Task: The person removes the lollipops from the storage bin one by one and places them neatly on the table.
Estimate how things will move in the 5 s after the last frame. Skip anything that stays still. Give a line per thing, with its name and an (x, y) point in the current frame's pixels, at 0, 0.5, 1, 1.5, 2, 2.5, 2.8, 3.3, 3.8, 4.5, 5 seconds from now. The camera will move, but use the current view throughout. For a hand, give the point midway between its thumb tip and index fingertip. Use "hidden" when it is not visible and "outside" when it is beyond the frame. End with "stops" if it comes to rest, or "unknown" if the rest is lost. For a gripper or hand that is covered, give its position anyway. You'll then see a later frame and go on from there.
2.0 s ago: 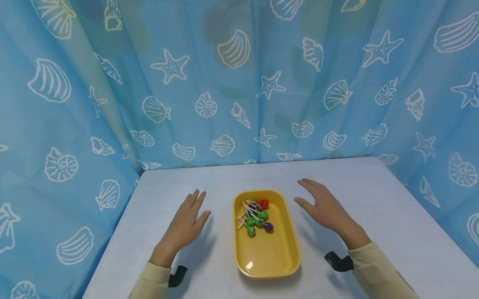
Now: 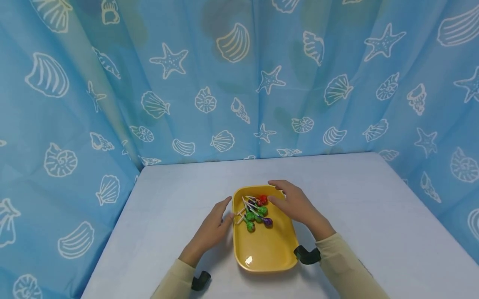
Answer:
green lollipop: (262, 211) (262, 211) (262, 211) (262, 211) (262, 211) (259, 212) (257, 215) (256, 214) (256, 213) (258, 208) (266, 202)
right hand: (271, 189) (269, 193) (266, 196) (263, 203) (264, 207) (264, 210) (260, 214) (259, 215) (259, 214) (259, 210) (268, 203)

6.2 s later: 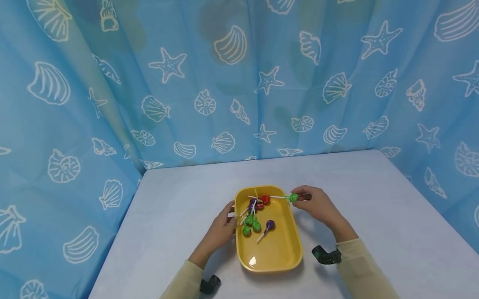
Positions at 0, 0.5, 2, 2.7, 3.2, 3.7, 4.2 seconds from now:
green lollipop: (292, 198) (302, 197) (308, 202) (306, 205) stops
right hand: (294, 196) (303, 196) (309, 202) (308, 204) (308, 198) (296, 186) (284, 187)

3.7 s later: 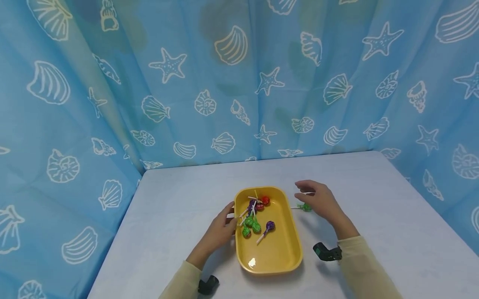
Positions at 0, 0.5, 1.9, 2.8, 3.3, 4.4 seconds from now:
right hand: (297, 187) (284, 188) (263, 195) (258, 200) (260, 201) (259, 204)

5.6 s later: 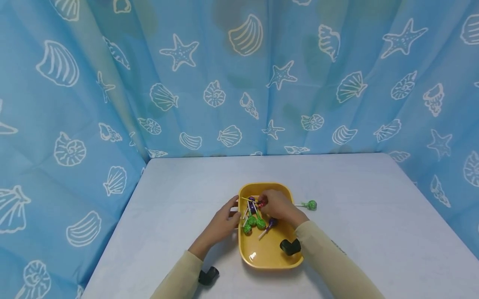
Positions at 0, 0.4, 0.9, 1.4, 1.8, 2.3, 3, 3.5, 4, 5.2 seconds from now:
dark pink lollipop: (260, 204) (262, 203) (263, 200) (266, 198) (270, 197) (274, 198) (287, 200) (295, 202) (304, 205) (317, 213)
right hand: (263, 204) (263, 203) (263, 202) (268, 200) (271, 198) (275, 199) (287, 200) (294, 203) (303, 205) (315, 212)

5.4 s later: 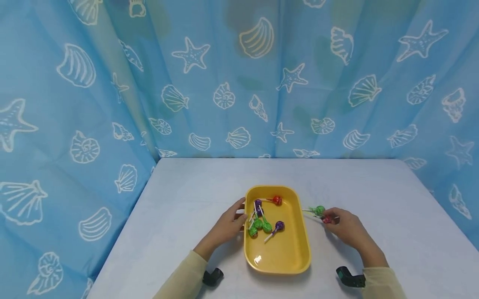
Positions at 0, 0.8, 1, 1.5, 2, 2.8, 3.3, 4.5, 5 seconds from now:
right hand: (325, 218) (324, 217) (324, 216) (323, 212) (314, 206) (294, 197) (287, 193) (270, 197) (265, 201)

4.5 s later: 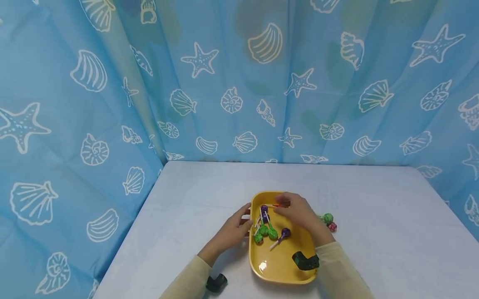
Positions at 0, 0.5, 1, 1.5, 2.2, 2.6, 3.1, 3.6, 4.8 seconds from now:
purple lollipop: (265, 218) (265, 218) (265, 218) (265, 216) (267, 214) (270, 211) (276, 209) (282, 206) (296, 206)
right hand: (277, 203) (271, 206) (268, 212) (266, 216) (270, 214) (272, 210) (278, 207) (283, 204) (297, 203)

